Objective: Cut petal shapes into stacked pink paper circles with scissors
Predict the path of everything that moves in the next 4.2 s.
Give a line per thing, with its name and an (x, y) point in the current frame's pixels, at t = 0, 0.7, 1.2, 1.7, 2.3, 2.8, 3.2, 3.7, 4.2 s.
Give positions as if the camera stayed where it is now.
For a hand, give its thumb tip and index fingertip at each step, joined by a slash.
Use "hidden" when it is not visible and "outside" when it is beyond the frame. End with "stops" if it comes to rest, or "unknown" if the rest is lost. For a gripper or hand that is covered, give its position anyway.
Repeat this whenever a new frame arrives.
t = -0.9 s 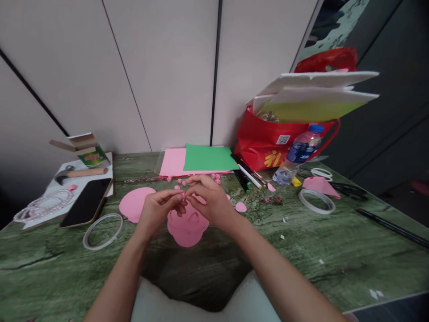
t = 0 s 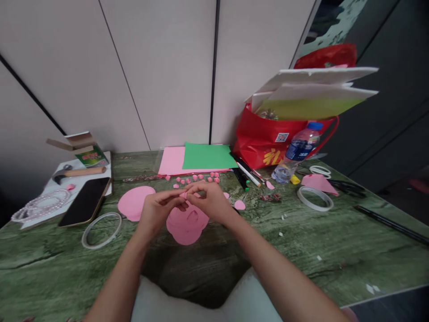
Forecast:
small pink paper flower: (184, 195) (181, 190) (183, 191) (182, 193) (185, 191) hidden hidden hidden (221, 174)
left hand: (186, 198)/(188, 193) (182, 194)/(184, 188) (185, 193)/(194, 195) (184, 191)/(189, 197) (187, 193)/(190, 201) (184, 193)/(185, 184) (186, 196)/(186, 188) stops
right hand: (188, 195)/(186, 201) (188, 189)/(187, 189) stops

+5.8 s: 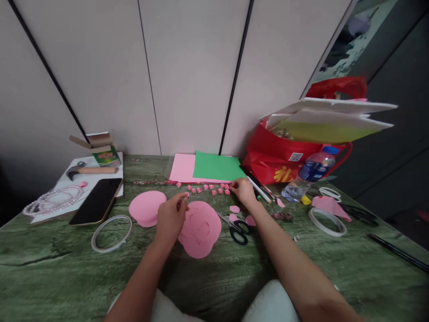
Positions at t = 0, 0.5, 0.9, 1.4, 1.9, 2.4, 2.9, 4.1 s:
small pink paper flower: (206, 187) (206, 187) (206, 187) (206, 187) (205, 182) (197, 201) (192, 198) (196, 202)
left hand: (187, 198)/(189, 196) (186, 199)/(190, 197) (187, 200)/(190, 197) (182, 199)/(186, 196) (182, 196)/(185, 196) (202, 210)/(207, 206) (201, 206)/(198, 196) (206, 210)/(203, 200)
right hand: (231, 188)/(232, 188) (232, 185)/(230, 185) (229, 184)/(229, 181) (211, 185)/(210, 184) (204, 185)/(203, 187) (206, 211)/(202, 216) (215, 203)/(214, 202) (210, 204)/(208, 206)

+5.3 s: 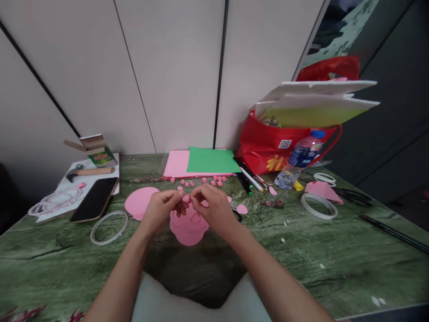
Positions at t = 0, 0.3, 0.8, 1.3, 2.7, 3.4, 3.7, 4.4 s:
small pink paper flower: (187, 199) (189, 198) (189, 198) (191, 195) (189, 196) (189, 196) (187, 195) (201, 179)
left hand: (185, 192)/(187, 204) (190, 200)/(189, 195) (191, 202)/(189, 195) (190, 196)/(190, 192) (192, 197)/(193, 191) (192, 198)/(190, 196) (187, 194)/(186, 196) (182, 190)/(183, 192)
right hand: (194, 197)/(193, 203) (194, 198)/(193, 202) (193, 197)/(192, 201) (196, 196)/(195, 199) (193, 195)/(192, 195) (190, 195)/(191, 195) (191, 193)/(191, 193) (199, 177)/(200, 180)

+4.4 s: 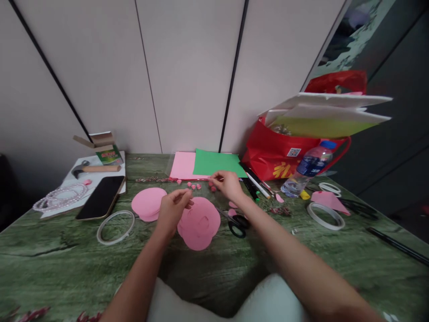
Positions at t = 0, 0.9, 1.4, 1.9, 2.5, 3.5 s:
left hand: (194, 193)/(194, 194) (188, 190)/(195, 197) (181, 202)/(182, 203) (156, 228)/(146, 235) (191, 199)/(188, 211) (181, 206)/(182, 202)
right hand: (209, 180)/(209, 183) (192, 158)/(190, 165) (147, 201)/(141, 205) (149, 246)/(138, 245) (190, 255)/(169, 243) (241, 228)/(234, 216)

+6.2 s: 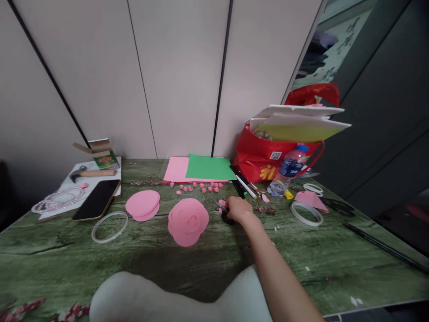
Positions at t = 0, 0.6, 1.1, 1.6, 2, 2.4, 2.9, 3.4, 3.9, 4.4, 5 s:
black-handled scissors: (225, 212) (225, 212) (226, 198) hidden hidden (207, 191) (206, 159) (197, 188) (197, 192) (204, 164) (195, 189)
pink paper circle: (143, 203) (143, 203) (143, 203) (143, 202) (144, 202) (139, 175) (196, 182) (176, 197) (185, 204) (194, 196) (185, 186)
right hand: (227, 215)/(227, 208) (227, 214)/(225, 211) (230, 199)/(228, 193) (231, 179)/(234, 171) (227, 182)/(230, 174) (204, 196)/(209, 192) (206, 190)/(210, 186) (200, 214)/(199, 206) (202, 215)/(199, 209) (205, 195)/(210, 193) (192, 210)/(193, 213)

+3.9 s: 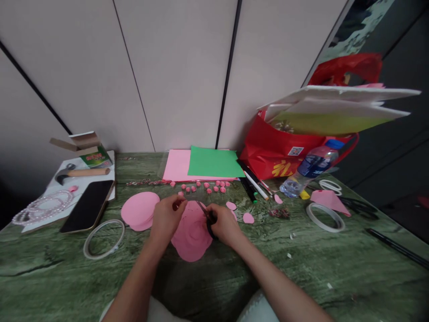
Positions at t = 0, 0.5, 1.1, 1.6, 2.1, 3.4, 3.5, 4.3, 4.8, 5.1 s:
black-handled scissors: (208, 217) (227, 205) (208, 225) (212, 219) (214, 216) (237, 202) (223, 205) (237, 204) (214, 222) (213, 222)
pink paper circle: (190, 213) (201, 208) (189, 197) (193, 198) (195, 197) (181, 209) stops
left hand: (185, 200)/(187, 202) (209, 214)/(208, 211) (195, 199)/(196, 200) (201, 202)/(202, 203) (203, 204)/(204, 205) (179, 204)/(181, 196) (171, 207)/(173, 198) (175, 211)/(171, 198) (175, 212)/(171, 198) (174, 212)/(173, 204)
right hand: (209, 223)/(205, 215) (214, 207)/(219, 201) (200, 234)/(201, 233) (203, 224)/(204, 227) (205, 223)/(208, 226) (223, 198)/(229, 195) (218, 207)/(217, 202) (240, 207)/(236, 199) (200, 235)/(204, 221) (199, 234)/(202, 220)

